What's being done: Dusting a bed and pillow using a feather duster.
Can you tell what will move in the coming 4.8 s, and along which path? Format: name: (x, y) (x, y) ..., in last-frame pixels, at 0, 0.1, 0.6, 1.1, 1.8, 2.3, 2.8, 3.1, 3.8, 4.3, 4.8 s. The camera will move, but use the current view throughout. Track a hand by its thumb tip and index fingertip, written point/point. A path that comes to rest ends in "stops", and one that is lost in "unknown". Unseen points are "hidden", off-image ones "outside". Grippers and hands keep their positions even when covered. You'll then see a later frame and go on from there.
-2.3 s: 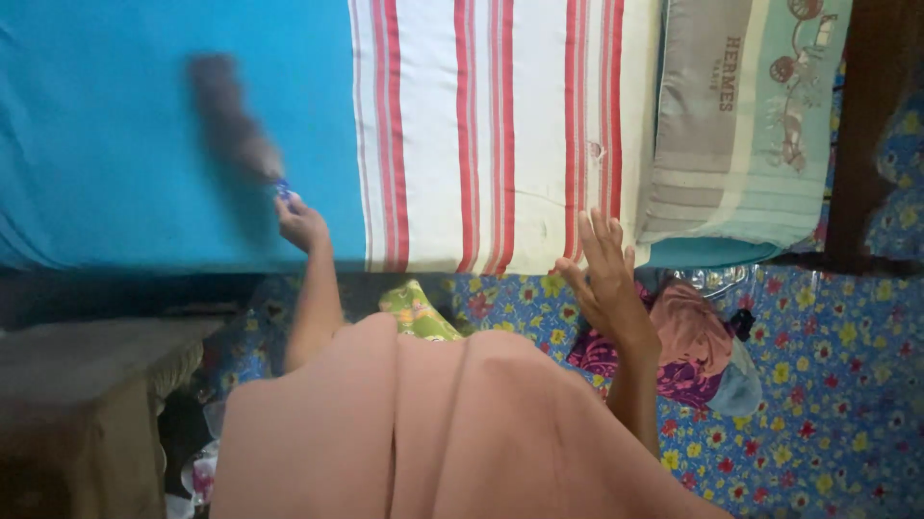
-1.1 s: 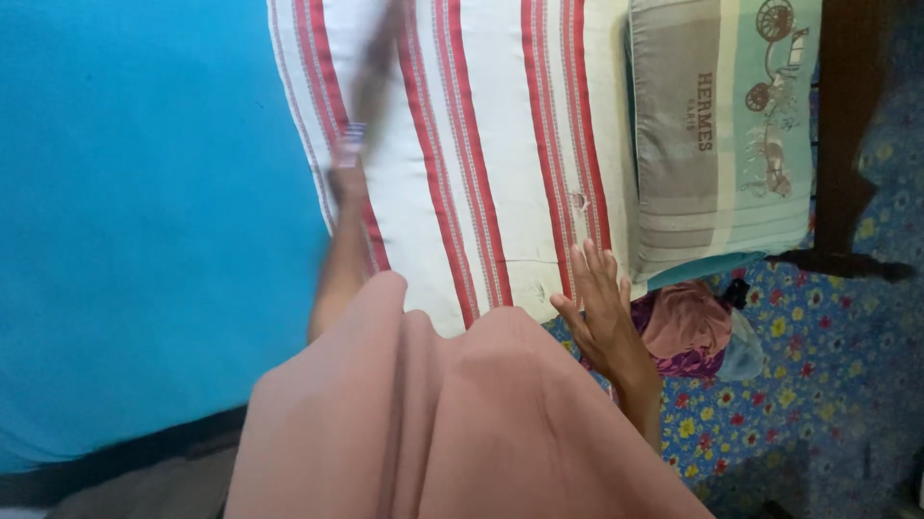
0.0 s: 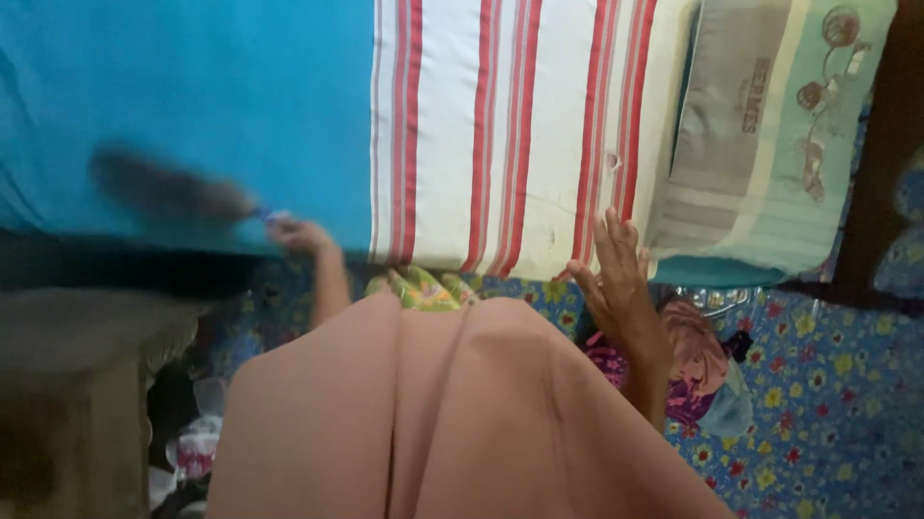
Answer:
brown feather duster with blue handle: (195, 193) (303, 131) (183, 240) (506, 299) (537, 245) (581, 100) outside (478, 10) (381, 95) (200, 213) (372, 196)
left hand: (270, 212)/(260, 215) (345, 199)/(330, 193) (252, 270)/(233, 272) (445, 296)/(451, 279) (476, 208)/(489, 202) (515, 122)/(522, 116) (359, 25)/(352, 24) (451, 84)/(444, 81) (388, 175)/(373, 164) (268, 258)/(257, 259) (361, 265)/(354, 257)
right hand: (571, 268)/(600, 220) (567, 275)/(593, 226) (582, 302)/(609, 258) (588, 305)/(621, 265) (623, 231)/(663, 203) (617, 212)/(657, 193) (618, 195)/(654, 173) (609, 199)/(645, 170) (588, 258)/(621, 215) (570, 278)/(596, 234) (565, 271)/(589, 221)

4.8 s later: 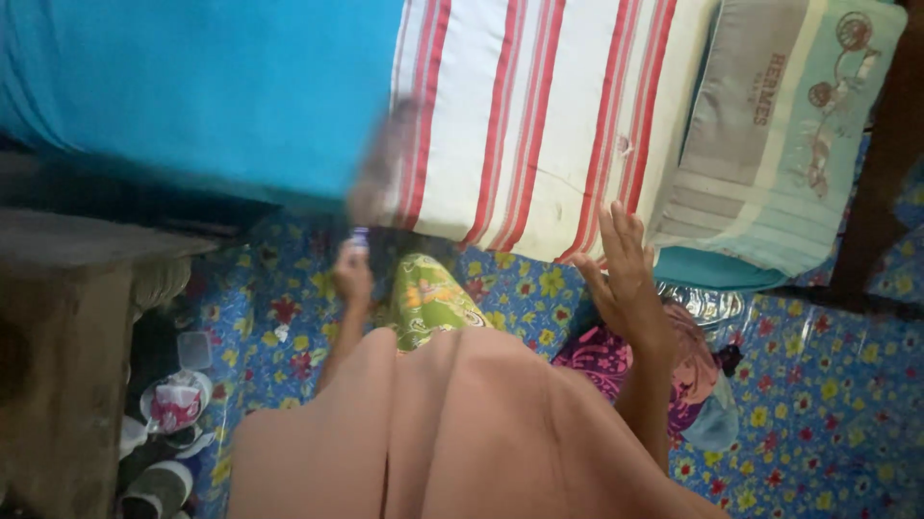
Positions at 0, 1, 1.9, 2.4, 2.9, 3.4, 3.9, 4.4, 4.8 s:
brown feather duster with blue handle: (375, 176) outside (610, 103) (556, 53) (351, 57) (211, 203) (306, 165) (501, 264) (490, 46)
left hand: (360, 246)/(353, 237) (385, 27)/(364, 14) (553, 106)/(558, 97) (488, 86)/(487, 71) (364, 140)/(353, 128) (285, 223)/(273, 230) (323, 230)/(318, 229) (435, 279)/(452, 260) (453, 118)/(452, 100)
right hand: (577, 262)/(606, 212) (602, 192)/(631, 149) (604, 151)/(636, 127) (603, 184)/(637, 157) (590, 247)/(620, 206) (590, 289)/(616, 246) (592, 295)/(620, 251) (602, 288)/(638, 252) (614, 260)/(651, 235)

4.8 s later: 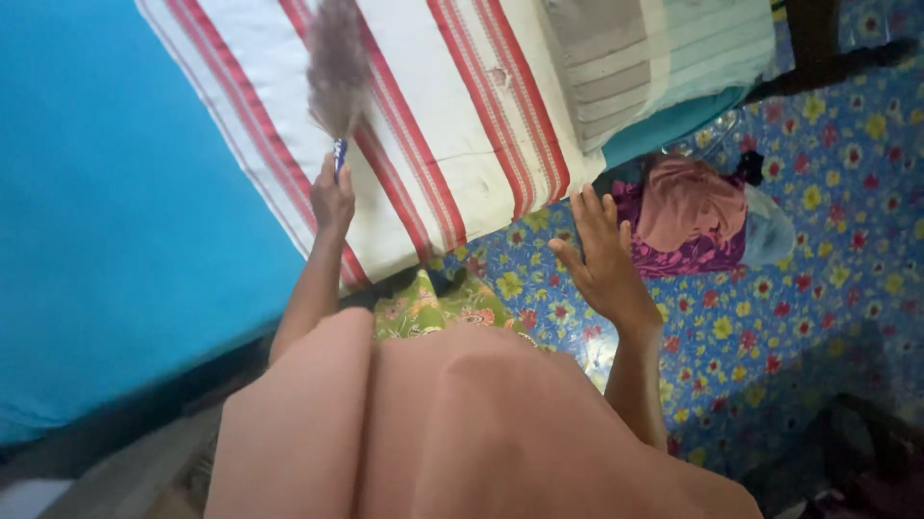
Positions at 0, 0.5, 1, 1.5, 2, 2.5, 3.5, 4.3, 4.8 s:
brown feather duster with blue handle: (338, 84) (440, 92) (514, 239) (429, 170) (217, 321) (385, 176) (246, 37) (296, 98) (205, 371)
left hand: (350, 169)/(339, 153) (381, 147)/(382, 136) (453, 231)/(463, 221) (418, 245)/(410, 235) (296, 321)/(285, 327) (367, 244)/(361, 242) (300, 116)/(300, 127) (329, 175)/(308, 167) (280, 334)/(274, 339)
right hand: (551, 245)/(576, 194) (553, 208)/(584, 164) (545, 212)/(573, 164) (551, 239)/(565, 186) (542, 241)/(542, 184) (528, 221)/(526, 161) (501, 156)/(508, 100) (501, 181)/(505, 121) (520, 226)/(516, 167)

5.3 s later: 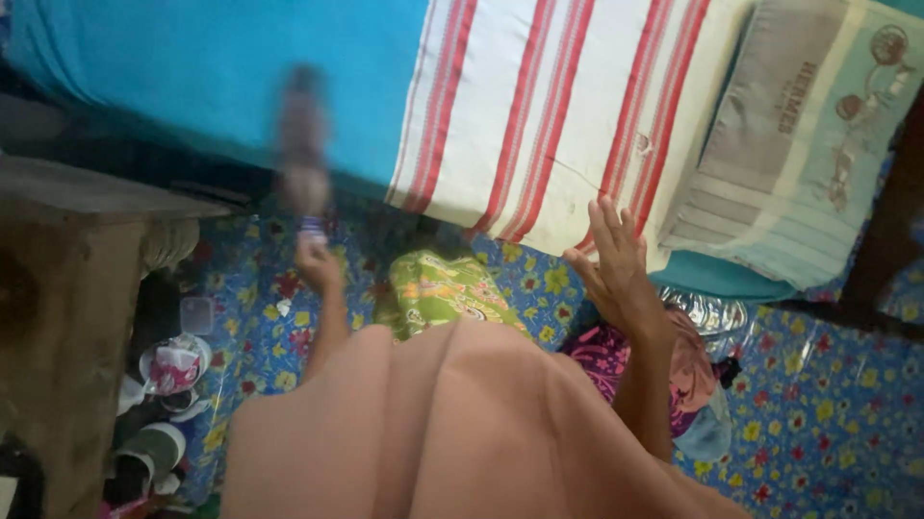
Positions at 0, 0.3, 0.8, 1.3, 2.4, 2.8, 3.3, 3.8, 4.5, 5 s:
brown feather duster with blue handle: (305, 161) (351, 99) (254, 70) (510, 281) (620, 192) (514, 68) (561, 266) (377, 106) (512, 17) outside
left hand: (312, 236)/(299, 224) (371, 186)/(355, 174) (316, 133)/(299, 128) (449, 249)/(470, 244) (550, 198)/(563, 190) (452, 132)/(451, 119) (492, 279)/(499, 262) (403, 185)/(389, 177) (484, 93)/(474, 80) outside
right hand: (568, 257)/(596, 205) (561, 262)/(587, 212) (595, 280)/(627, 243) (605, 246)/(645, 214) (629, 243)/(673, 231) (637, 282)/(676, 261) (627, 307)/(665, 272) (636, 291)/(667, 257) (653, 229)/(689, 198) (663, 214)/(696, 190)

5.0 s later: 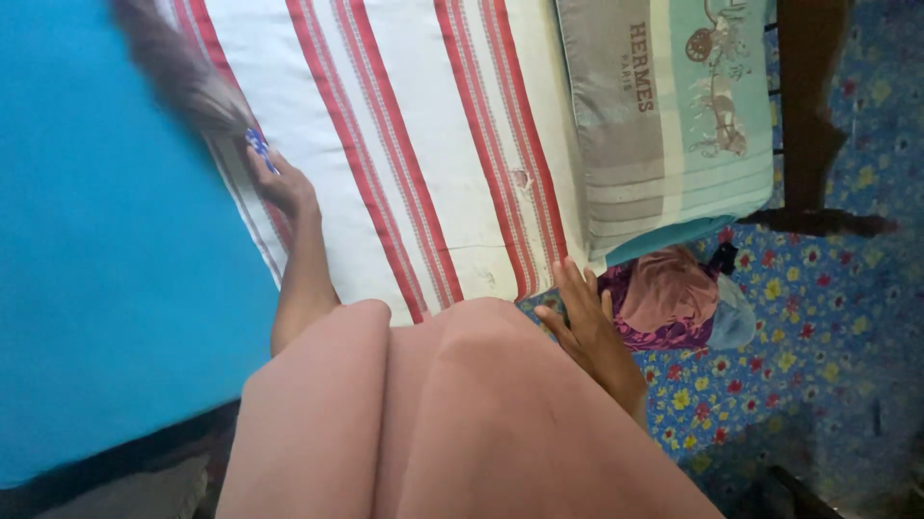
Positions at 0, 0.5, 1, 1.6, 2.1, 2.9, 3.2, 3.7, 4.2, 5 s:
brown feather duster with blue handle: (195, 84) (254, 83) (370, 175) (428, 278) (209, 390) (341, 241) (402, 214) (419, 129) (396, 54) (421, 123)
left hand: (269, 147)/(246, 143) (273, 154)/(252, 144) (344, 251)/(332, 237) (394, 342)/(383, 328) (298, 406)/(276, 411) (373, 318)/(368, 322) (360, 273)/(356, 272) (360, 190)/(356, 170) (380, 140)/(389, 133) (370, 182)/(369, 177)
right hand: (539, 312)/(559, 264) (538, 307)/(555, 260) (527, 328)/(535, 275) (524, 391)/(524, 334) (518, 406)/(514, 351) (532, 384)/(534, 327) (527, 365)/(532, 304) (524, 292)/(533, 242) (508, 261)/(514, 213) (500, 266)/(508, 215)

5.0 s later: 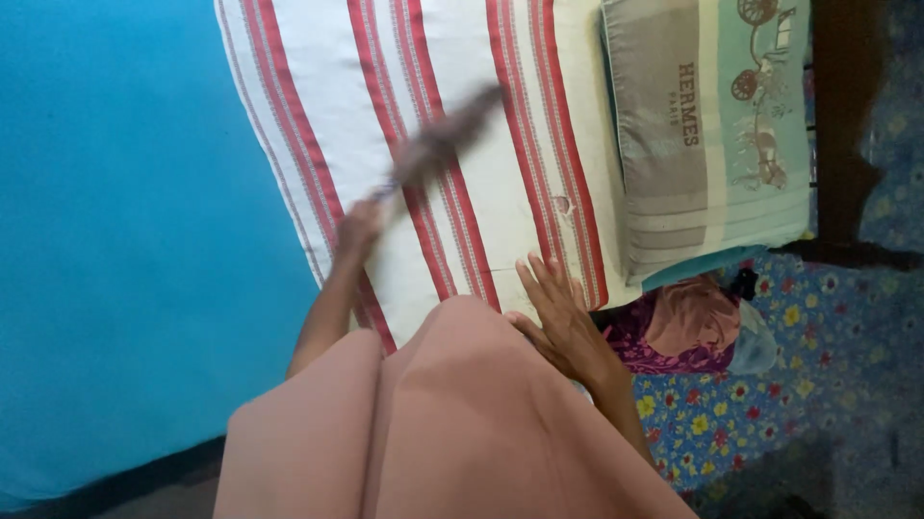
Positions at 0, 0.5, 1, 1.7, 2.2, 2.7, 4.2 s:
brown feather duster with blue handle: (433, 147) (413, 206) (206, 333) (215, 408) (271, 306) (502, 346) (481, 318)
left hand: (378, 205)/(377, 199) (391, 283)/(377, 262) (291, 370)/(267, 370) (297, 427)/(282, 422) (299, 372)/(275, 367) (440, 374)/(441, 354) (414, 361)/(413, 342)
right hand: (511, 318)/(521, 265) (524, 384)/(532, 324) (555, 442)/(560, 384) (548, 456)/(550, 401) (556, 472)/(572, 412) (562, 447)/(587, 390) (590, 457)/(616, 405)

